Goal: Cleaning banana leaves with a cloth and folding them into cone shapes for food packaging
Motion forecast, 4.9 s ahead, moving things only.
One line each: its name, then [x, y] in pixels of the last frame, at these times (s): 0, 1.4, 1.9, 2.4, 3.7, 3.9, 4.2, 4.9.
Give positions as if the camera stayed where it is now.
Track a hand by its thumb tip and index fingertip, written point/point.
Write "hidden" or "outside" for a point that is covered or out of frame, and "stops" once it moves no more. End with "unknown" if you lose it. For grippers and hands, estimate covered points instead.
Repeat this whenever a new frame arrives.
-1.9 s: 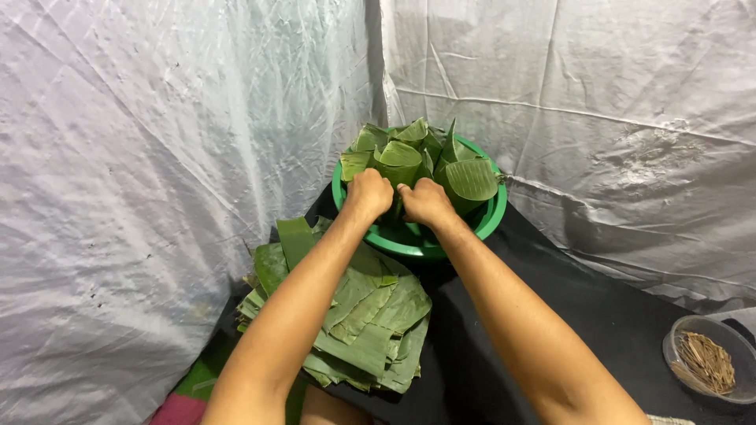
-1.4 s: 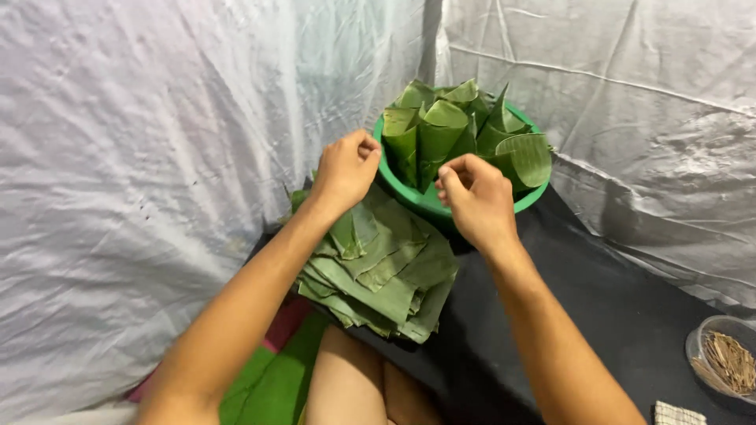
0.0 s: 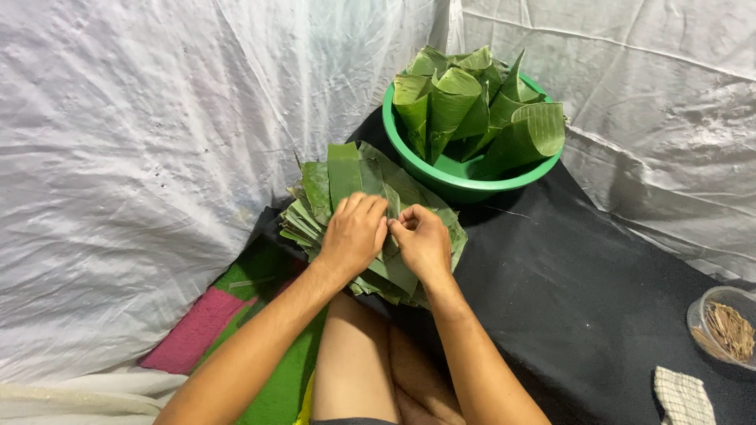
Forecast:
rectangular banana leaf piece: [392, 215] [568, 320] [610, 349] [591, 336] stops
white checkered cloth: [684, 398] [684, 398] [684, 398] outside [663, 365] [686, 368] [582, 313] [656, 370]
left hand: [384, 218]/[386, 203] [531, 290]/[544, 265] [553, 322]/[568, 304] [546, 328]/[552, 306] [539, 326]/[544, 302] [537, 323]/[545, 297] stops
right hand: [392, 228]/[398, 229] [606, 354]/[625, 350] [666, 393]/[684, 359] outside [655, 384]/[650, 352] [685, 391]/[684, 361] [583, 341]/[571, 310] [652, 394]/[638, 358]

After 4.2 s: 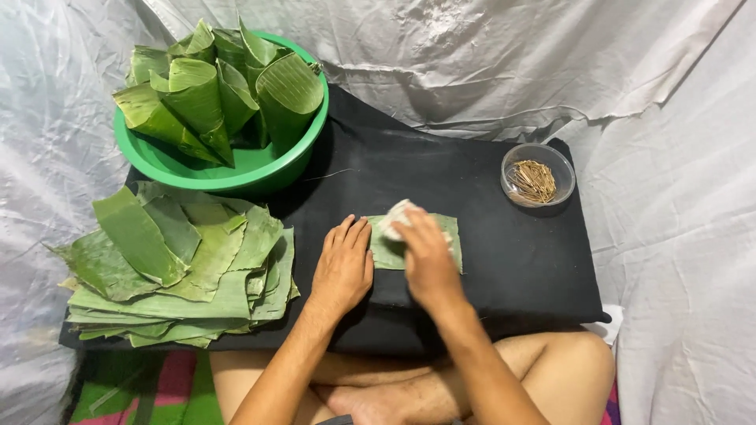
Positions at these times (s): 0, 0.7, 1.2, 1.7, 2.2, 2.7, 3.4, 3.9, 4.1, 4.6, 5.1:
white checkered cloth: [405, 222] [476, 233] [404, 236] [433, 244] [442, 236] [408, 265] [480, 253] [375, 234] [396, 232] [466, 226] [371, 215]
left hand: [368, 252]/[368, 225] [372, 255]/[370, 225] [373, 268]/[369, 241] [372, 268]/[369, 240] [364, 266]/[371, 241] [359, 269]/[369, 241] [359, 268]/[368, 242] [365, 271]/[372, 259] [362, 271]/[373, 257] [362, 272]/[373, 258] [369, 270]/[368, 246]
right hand: [414, 245]/[391, 226] [479, 254]/[460, 232] [412, 259]/[389, 240] [435, 268]/[417, 247] [449, 258]/[430, 239] [408, 288]/[388, 270] [487, 274]/[472, 252] [379, 254]/[360, 234] [400, 254]/[379, 235] [469, 246]/[454, 224] [382, 237]/[360, 216]

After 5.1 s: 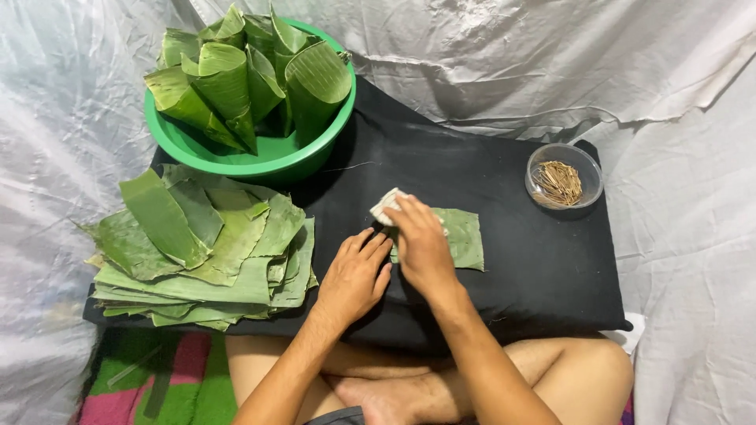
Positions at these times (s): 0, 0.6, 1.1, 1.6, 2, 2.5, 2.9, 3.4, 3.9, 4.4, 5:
white checkered cloth: [395, 209] [447, 215] [476, 203] [427, 230] [499, 228] [536, 240] [561, 252] [561, 252] [561, 252] [539, 240] [411, 223]
left hand: [390, 265]/[390, 240] [389, 263]/[390, 239] [390, 264]/[392, 240] [389, 264]/[393, 245] [388, 265]/[393, 248] [390, 262]/[393, 245] [394, 224]/[394, 202] [392, 204]/[395, 198] [395, 253]/[405, 245] [399, 260]/[406, 241] [397, 261]/[399, 245]
right hand: [404, 231]/[383, 210] [448, 237]/[432, 215] [482, 227]/[466, 203] [432, 253]/[411, 234] [503, 250]/[483, 229] [516, 252]/[522, 233] [473, 220]/[471, 206] [472, 216]/[474, 205] [490, 255]/[483, 249] [547, 261]/[534, 240] [411, 247]/[398, 227]

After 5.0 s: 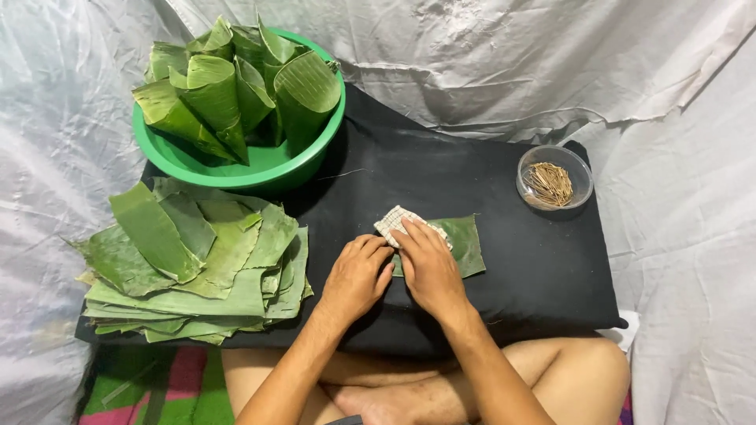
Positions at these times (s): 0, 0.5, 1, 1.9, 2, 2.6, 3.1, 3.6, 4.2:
white checkered cloth: [403, 228] [474, 224] [447, 226] [487, 236] [499, 232] [414, 253] [482, 245] [503, 237] [427, 256]
right hand: [404, 252]/[390, 233] [475, 248]/[462, 226] [456, 251]/[441, 229] [492, 258]/[477, 237] [506, 255]/[492, 235] [415, 282]/[397, 260] [485, 274]/[467, 249] [507, 263]/[488, 241] [428, 287]/[413, 264]

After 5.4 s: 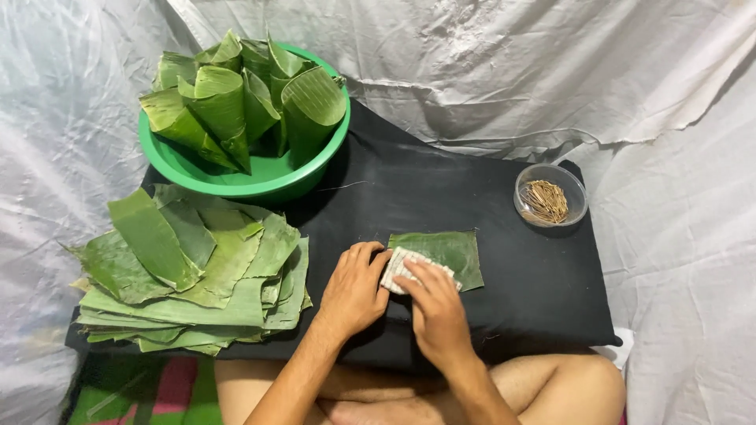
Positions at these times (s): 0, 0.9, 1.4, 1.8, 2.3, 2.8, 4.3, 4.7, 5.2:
white checkered cloth: [411, 270] [501, 266] [417, 282] [466, 282] [540, 264] [543, 263] [577, 289] stops
left hand: [383, 283]/[388, 252] [380, 279]/[388, 252] [381, 275]/[389, 252] [382, 276]/[390, 252] [383, 279]/[394, 256] [382, 278]/[393, 255] [391, 281]/[394, 277] [374, 289]/[381, 271] [359, 286]/[384, 268]
right hand: [416, 300]/[397, 278] [501, 292]/[484, 271] [410, 310]/[395, 292] [462, 309]/[445, 288] [539, 287]/[526, 266] [516, 271]/[531, 259] [481, 290]/[467, 284] [461, 238]/[451, 235] [419, 230]/[421, 229]

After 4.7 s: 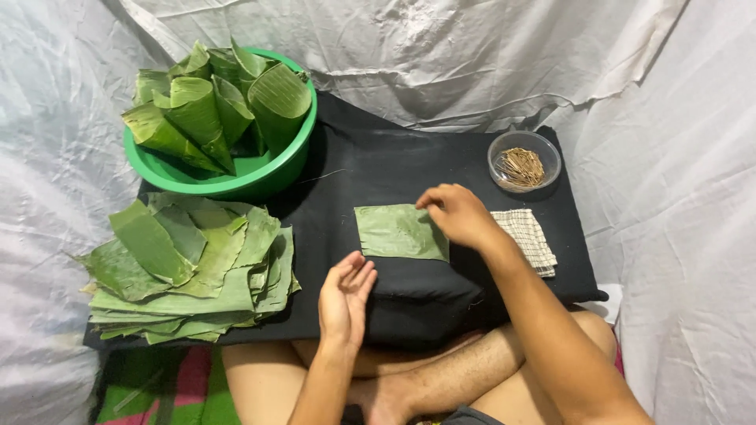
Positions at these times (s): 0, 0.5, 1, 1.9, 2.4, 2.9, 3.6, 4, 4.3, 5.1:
rectangular banana leaf piece: [402, 231] [408, 238] [413, 235] [407, 250] [412, 252] [418, 258] [417, 261] [415, 262] [409, 257] [413, 253]
left hand: [350, 266]/[358, 251] [334, 264]/[361, 248] [374, 230]/[358, 219] [387, 237]/[407, 216] [392, 247]/[407, 218] [402, 246]/[408, 226] [398, 247]/[400, 226] [394, 253]/[397, 230] [381, 251]/[394, 237] [385, 251]/[391, 236]
right hand: [431, 212]/[421, 211] [396, 211]/[399, 210] [418, 213]/[415, 208] [442, 208]/[445, 213] [417, 239]/[416, 228] [414, 239]/[413, 233] [412, 244]/[412, 237] [412, 239]/[414, 236] [411, 246]/[410, 246] [426, 238]/[426, 212]

